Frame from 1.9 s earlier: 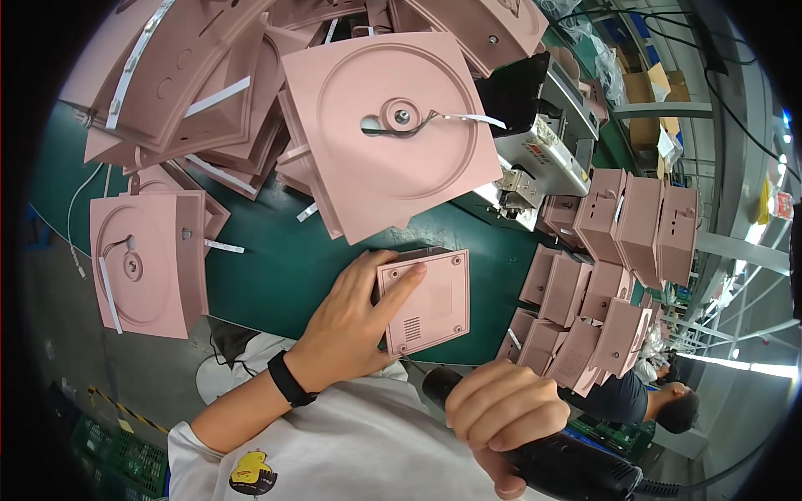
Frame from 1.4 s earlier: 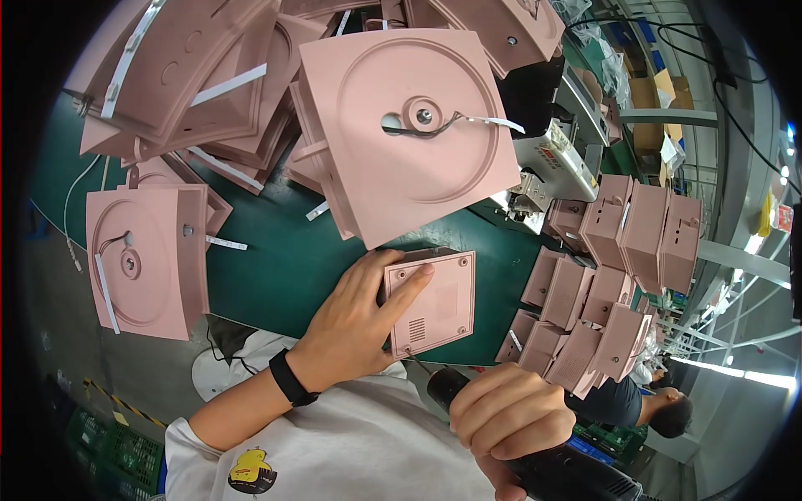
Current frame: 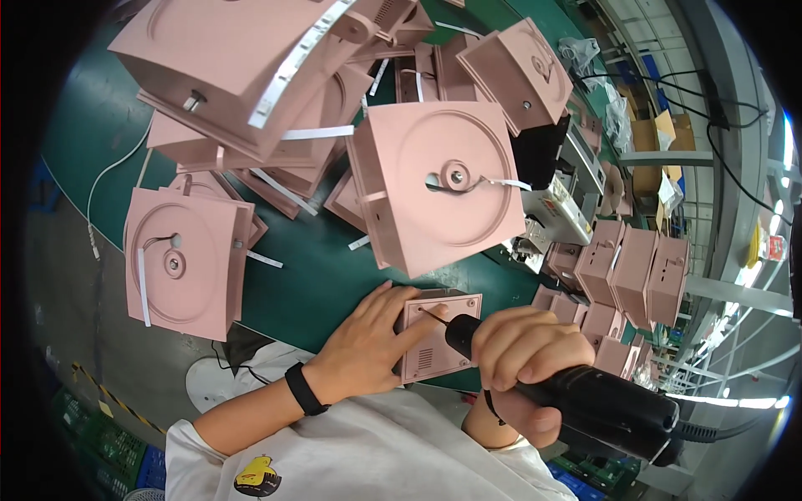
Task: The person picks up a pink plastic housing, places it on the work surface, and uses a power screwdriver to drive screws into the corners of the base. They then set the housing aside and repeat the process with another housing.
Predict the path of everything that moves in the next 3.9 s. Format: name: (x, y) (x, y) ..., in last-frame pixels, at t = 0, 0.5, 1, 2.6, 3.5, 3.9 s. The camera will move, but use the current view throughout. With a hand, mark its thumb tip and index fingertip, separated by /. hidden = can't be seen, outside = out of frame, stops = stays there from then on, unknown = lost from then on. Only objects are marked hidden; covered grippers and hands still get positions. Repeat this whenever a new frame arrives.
pink plastic housing: (436, 336) (418, 335) (421, 320) (340, 288) (419, 336) (401, 338)
black power screwdriver: (564, 388) (543, 385) (428, 304) (548, 322) (518, 281) (537, 313)
left hand: (404, 367)/(440, 312) (407, 365)/(420, 321) (401, 363)/(410, 303) (277, 292)/(281, 247) (377, 381)/(428, 359) (369, 371)/(420, 301)
right hand: (540, 426)/(531, 370) (469, 400)/(475, 362) (381, 338)/(403, 301) (527, 311)/(531, 310) (501, 291)/(511, 274) (509, 301)/(515, 298)

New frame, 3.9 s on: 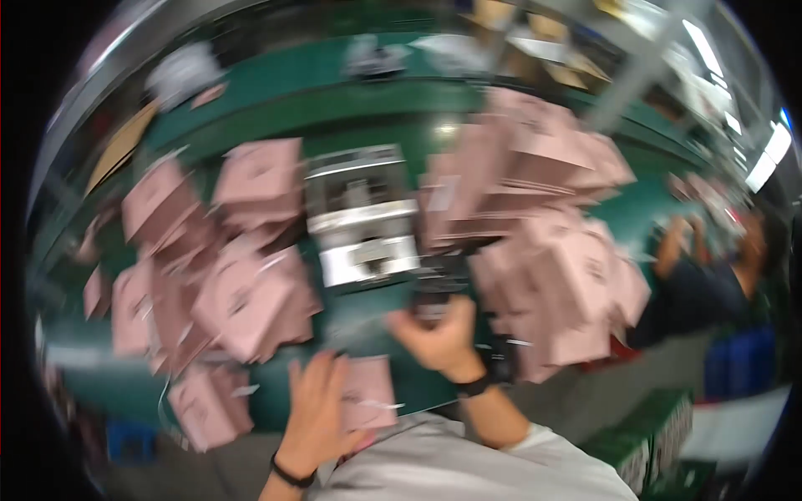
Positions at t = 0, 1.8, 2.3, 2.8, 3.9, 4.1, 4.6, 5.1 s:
pink plastic housing: (361, 393) hidden hidden hidden (353, 357) (367, 361) stops
black power screwdriver: (432, 301) (442, 309) (408, 318) (363, 315) (455, 273) (416, 236) (421, 276) (406, 298)
right hand: (387, 317)/(401, 307) (386, 315)/(405, 311) (372, 336)/(390, 333) (354, 342)/(369, 311) (387, 282)/(406, 271) (364, 244)/(386, 237) (357, 303)/(381, 288) (345, 324)/(366, 299)

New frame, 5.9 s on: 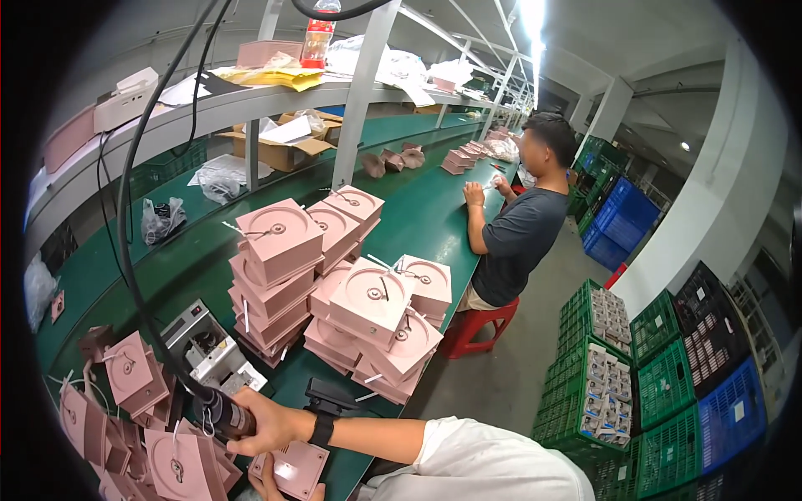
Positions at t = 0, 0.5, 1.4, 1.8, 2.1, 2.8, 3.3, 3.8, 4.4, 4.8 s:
pink plastic housing: (294, 468) (298, 466) (304, 460) (299, 469) (297, 466) (297, 454) (320, 455) (302, 460) stops
black power screwdriver: (229, 417) (249, 401) (246, 402) (211, 433) (196, 431) (254, 360) (234, 341) (272, 372) (271, 385) (272, 394)
left hand: (318, 483)/(268, 452) (327, 486)/(276, 456) (331, 478)/(289, 444) (326, 486)/(284, 459) (320, 481)/(279, 453) (341, 485)/(287, 460) (343, 477)/(297, 439) (327, 478)/(272, 457) stops
right hand: (235, 448)/(239, 434) (238, 437)/(232, 414) (229, 451)/(234, 434) (212, 467)/(200, 434) (208, 459)/(215, 444) (222, 396)/(231, 383) (209, 374)/(221, 366) (249, 415)/(260, 403) (249, 432)/(258, 416) (255, 439)/(261, 423)

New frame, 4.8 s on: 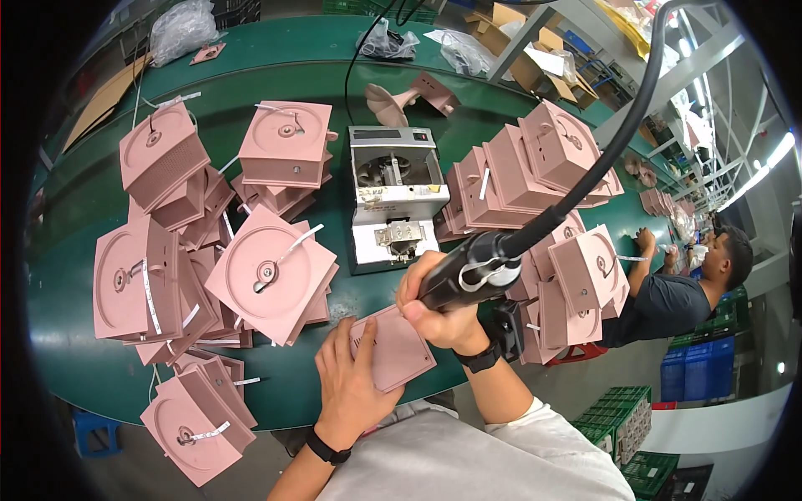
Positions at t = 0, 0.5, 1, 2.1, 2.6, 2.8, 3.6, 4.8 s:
pink plastic housing: (393, 349) (394, 350) (394, 350) (409, 347) (410, 347) (410, 348) (408, 350) (382, 352)
black power screwdriver: (464, 276) (476, 285) (468, 283) (519, 246) (523, 281) (518, 285) (466, 279) (482, 231)
left hand: (397, 379)/(372, 323) (395, 381)/(372, 324) (396, 383)/(370, 323) (407, 381)/(398, 322) (404, 382)/(396, 327) (404, 382)/(396, 328) (400, 379)/(386, 322) (373, 416)/(332, 343)
right hand: (402, 305)/(417, 292) (424, 321)/(429, 299) (422, 324)/(422, 303) (467, 258)/(468, 252) (477, 303)/(473, 289) (464, 307)/(465, 294) (413, 312)/(424, 287) (389, 387)/(442, 294)

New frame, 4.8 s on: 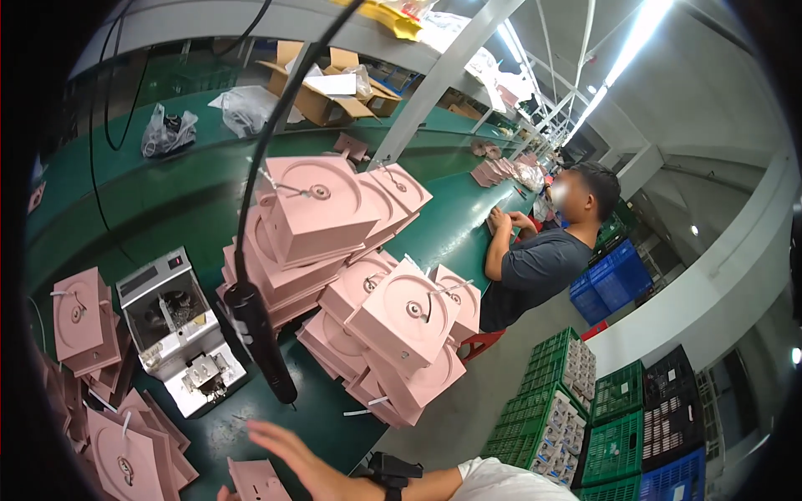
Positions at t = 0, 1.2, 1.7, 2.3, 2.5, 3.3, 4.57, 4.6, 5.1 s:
pink plastic housing: (259, 483) outside outside (255, 498) (263, 494) (253, 495) (279, 494) (278, 494) outside
black power screwdriver: (262, 344) (262, 344) (262, 344) (262, 344) (262, 344) (262, 344) (287, 489) (290, 488) (283, 385)
left hand: outside/(221, 489) outside/(253, 477) outside/(250, 488) outside outside/(248, 499) outside/(224, 489) (280, 500)/(234, 477) outside/(233, 478) outside
right hand: outside/(256, 431) outside/(265, 475) outside/(263, 494) outside outside/(257, 495) outside/(231, 474) outside/(275, 472) outside/(273, 473) (269, 406)/(271, 372)

